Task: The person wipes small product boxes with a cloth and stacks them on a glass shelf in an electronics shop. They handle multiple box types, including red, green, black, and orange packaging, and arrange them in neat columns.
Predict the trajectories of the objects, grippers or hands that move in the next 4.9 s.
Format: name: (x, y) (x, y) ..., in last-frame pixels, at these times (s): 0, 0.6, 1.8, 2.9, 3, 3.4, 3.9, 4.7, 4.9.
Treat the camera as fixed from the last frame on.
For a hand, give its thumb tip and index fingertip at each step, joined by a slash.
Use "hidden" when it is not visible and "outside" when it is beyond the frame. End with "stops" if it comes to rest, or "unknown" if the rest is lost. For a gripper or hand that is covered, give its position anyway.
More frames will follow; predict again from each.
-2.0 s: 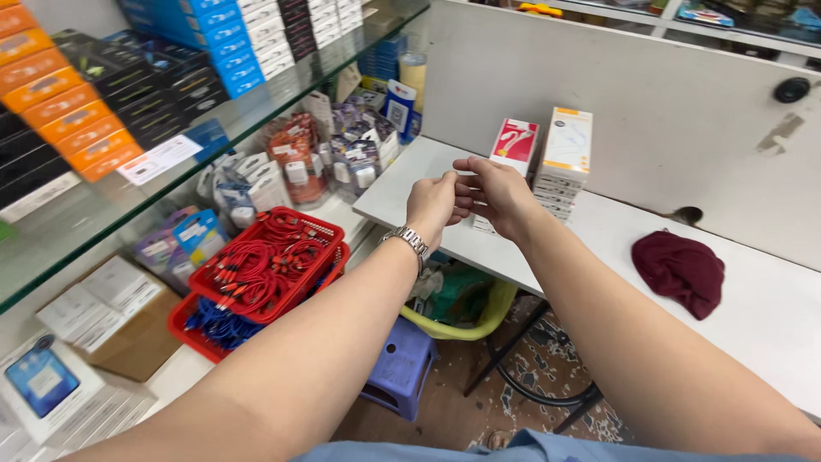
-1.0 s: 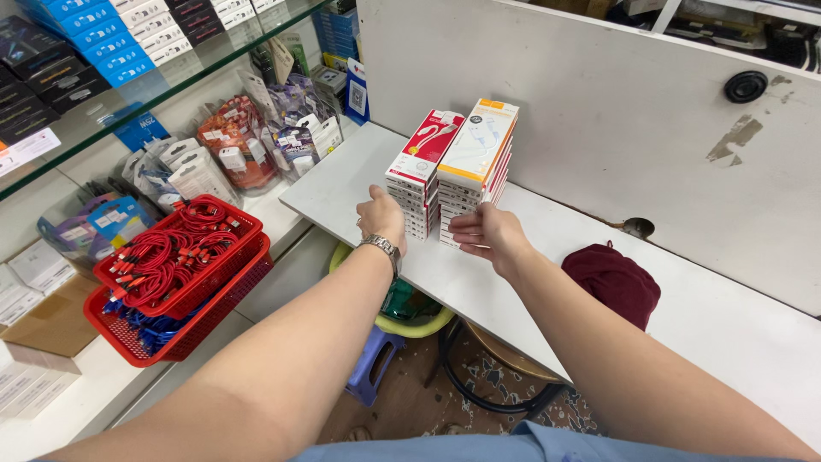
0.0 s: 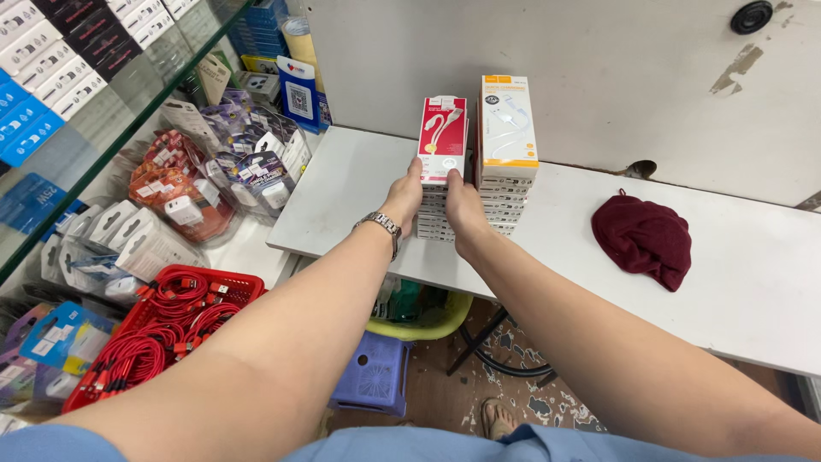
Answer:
stack of red and white cable boxes: (441, 146) (393, 151) (741, 235) (785, 248) (781, 247) outside outside outside outside
maroon cloth: (643, 239) (643, 239) (682, 252) outside outside outside outside outside hidden
left hand: (415, 159)/(432, 177) (371, 172)/(381, 181) (727, 205)/(629, 203) (761, 232)/(679, 205) (767, 235)/(685, 206) (785, 208)/(756, 214) (807, 208)/(784, 211) (435, 404)/(461, 356) outside
right hand: (456, 171)/(445, 186) (409, 157)/(391, 166) (677, 284)/(668, 244) (818, 172)/(791, 154) outside/(814, 136) outside/(784, 171) outside/(756, 219) (516, 397)/(460, 425) outside

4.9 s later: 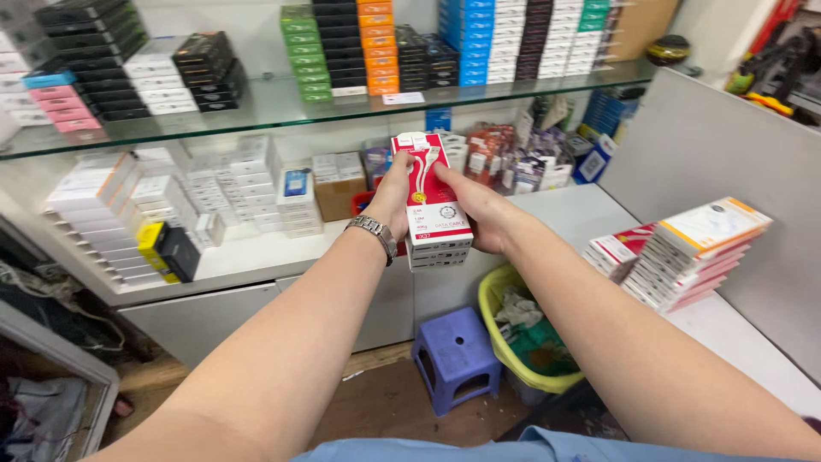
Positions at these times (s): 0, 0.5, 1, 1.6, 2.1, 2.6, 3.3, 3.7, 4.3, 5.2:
stack of red and white cable boxes: (430, 199) (304, 142) (278, 78) (287, 65) (292, 62) (278, 65) (260, 56) (268, 58) (258, 68) (258, 68)
left hand: (413, 155)/(431, 165) (270, 104)/(302, 116) (261, 63)/(275, 77) (269, 49)/(280, 62) (276, 49)/(291, 61) (259, 50)/(274, 66) (250, 65)/(263, 79) (259, 62)/(268, 62) (292, 60)/(285, 69) (285, 38)/(311, 55)
right hand: (436, 165)/(415, 188) (291, 124)/(286, 139) (276, 62)/(280, 80) (290, 55)/(295, 67) (297, 68)/(303, 79) (281, 70)/(284, 84) (268, 54)/(263, 70) (272, 56)/(267, 74) (334, 78)/(332, 82) (327, 35)/(317, 49)

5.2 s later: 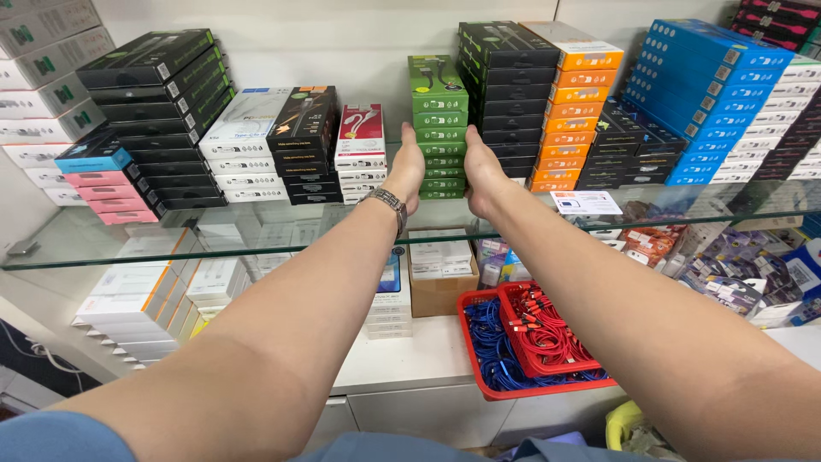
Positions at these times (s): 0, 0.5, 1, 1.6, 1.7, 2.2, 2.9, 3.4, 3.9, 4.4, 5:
stack of green cable boxes: (439, 127) (444, 138) (488, 223) outside outside hidden outside outside outside stops
left hand: (405, 126)/(432, 142) (409, 148)/(440, 155) (445, 241)/(492, 229) outside outside unknown
right hand: (472, 127)/(446, 140) (484, 150)/(453, 160) (539, 238)/(493, 239) outside outside unknown

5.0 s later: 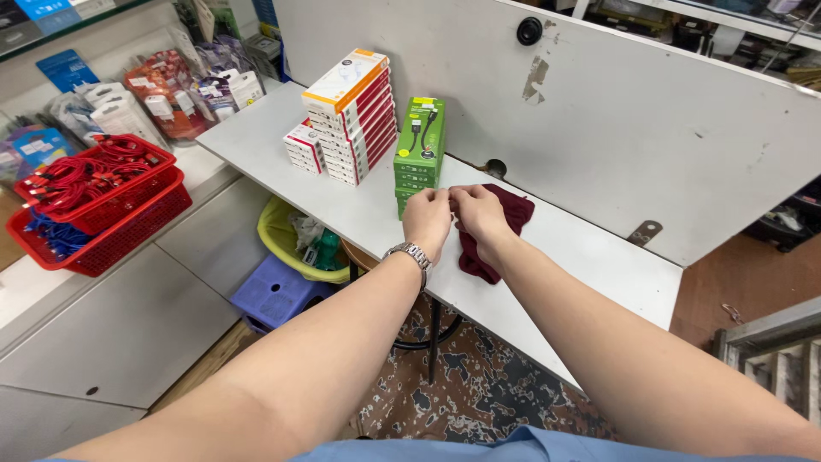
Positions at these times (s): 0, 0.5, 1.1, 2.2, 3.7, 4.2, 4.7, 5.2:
stack of red and white cable boxes: (304, 145) (304, 145) (331, 135) (292, 165) (491, 231) (512, 227) (496, 218) (311, 184)
maroon cloth: (504, 222) (504, 222) (504, 222) (504, 222) (556, 252) (570, 332) stops
left hand: (443, 191)/(450, 200) (285, 149)/(285, 155) (304, 131)/(313, 152) (269, 166)/(289, 184) (503, 248)/(462, 204) (509, 201)/(526, 213) (475, 176)/(500, 182) (294, 175)/(316, 176)
right hand: (457, 193)/(451, 195) (342, 155)/(342, 167) (329, 145)/(338, 156) (302, 174)/(307, 177) (566, 203)/(564, 190) (554, 181)/(504, 194) (501, 211)/(506, 192) (333, 194)/(319, 198)

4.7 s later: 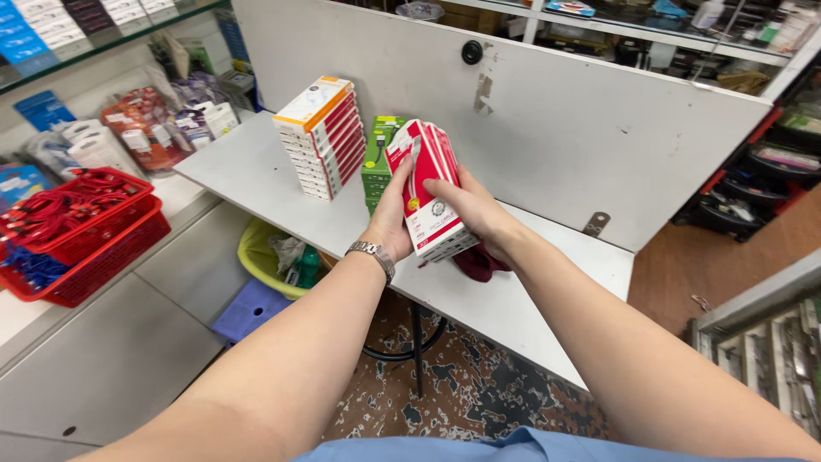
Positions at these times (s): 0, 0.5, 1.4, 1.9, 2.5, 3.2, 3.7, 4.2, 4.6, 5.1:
stack of red and white cable boxes: (430, 191) (256, 174) outside outside outside outside outside outside outside outside
left hand: (407, 156)/(434, 163) (243, 166)/(265, 169) outside outside outside outside outside outside outside outside
right hand: (428, 181)/(438, 169) (278, 177)/(269, 187) outside outside outside outside outside outside outside outside

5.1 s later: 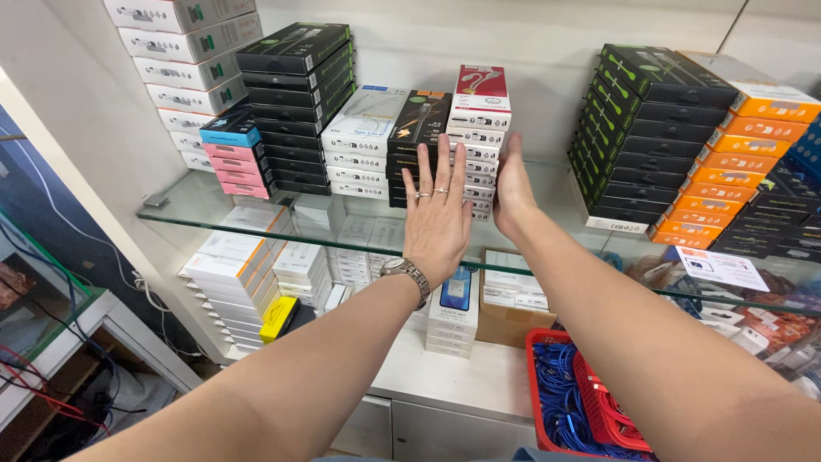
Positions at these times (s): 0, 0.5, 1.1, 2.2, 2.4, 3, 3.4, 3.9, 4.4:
white and orange cable box: hidden hidden outside outside outside outside outside outside (599, 199)
left hand: (468, 202)/(461, 142) (499, 228)/(499, 180) (731, 347)/(709, 361) outside outside outside outside outside (555, 278)/(551, 244)
right hand: (509, 138)/(470, 142) (523, 180)/(508, 184) (758, 359)/(730, 347) unknown

